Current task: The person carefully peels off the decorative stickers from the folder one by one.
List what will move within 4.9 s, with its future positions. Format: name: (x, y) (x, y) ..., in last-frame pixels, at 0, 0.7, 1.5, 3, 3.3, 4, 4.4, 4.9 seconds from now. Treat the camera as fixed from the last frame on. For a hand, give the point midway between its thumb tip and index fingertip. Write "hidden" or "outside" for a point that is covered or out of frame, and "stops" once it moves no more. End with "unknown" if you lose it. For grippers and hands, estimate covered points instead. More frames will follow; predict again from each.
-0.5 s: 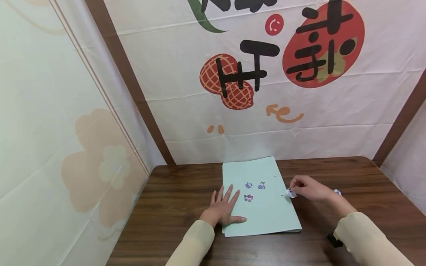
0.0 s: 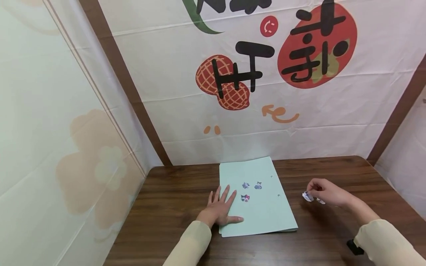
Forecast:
white and lavender cartoon sticker: (308, 197) (338, 212) stops
right hand: (299, 192) (329, 207) (330, 210) (330, 210) (329, 210) (327, 215) (330, 216) (333, 215)

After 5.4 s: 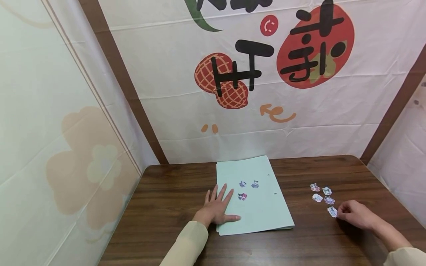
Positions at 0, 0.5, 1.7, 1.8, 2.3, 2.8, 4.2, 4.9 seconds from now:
right hand: (328, 214) (327, 215) (302, 199) (297, 197) (272, 192) (261, 190) (248, 184) (246, 183)

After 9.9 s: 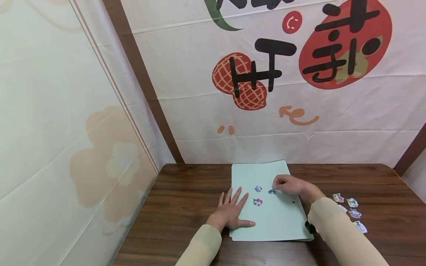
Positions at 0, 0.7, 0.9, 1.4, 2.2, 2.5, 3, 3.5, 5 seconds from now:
purple cartoon sticker: (272, 191) (273, 191) (272, 188) (271, 191) (272, 191) (272, 191) (274, 188) (287, 189) (328, 193)
right hand: (266, 187) (267, 186) (266, 183) (266, 186) (266, 186) (266, 185) (267, 185) (279, 186) (322, 189)

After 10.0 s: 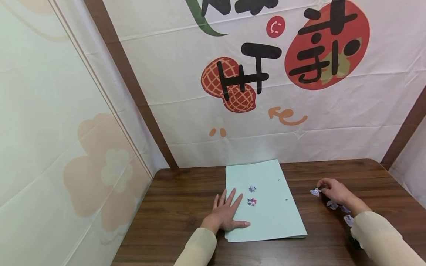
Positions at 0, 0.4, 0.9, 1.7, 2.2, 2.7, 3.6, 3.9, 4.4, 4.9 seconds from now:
right hand: (311, 188) (310, 188) (308, 191) (306, 191) (308, 191) (308, 191) (299, 184) (286, 181) (270, 188) (259, 195)

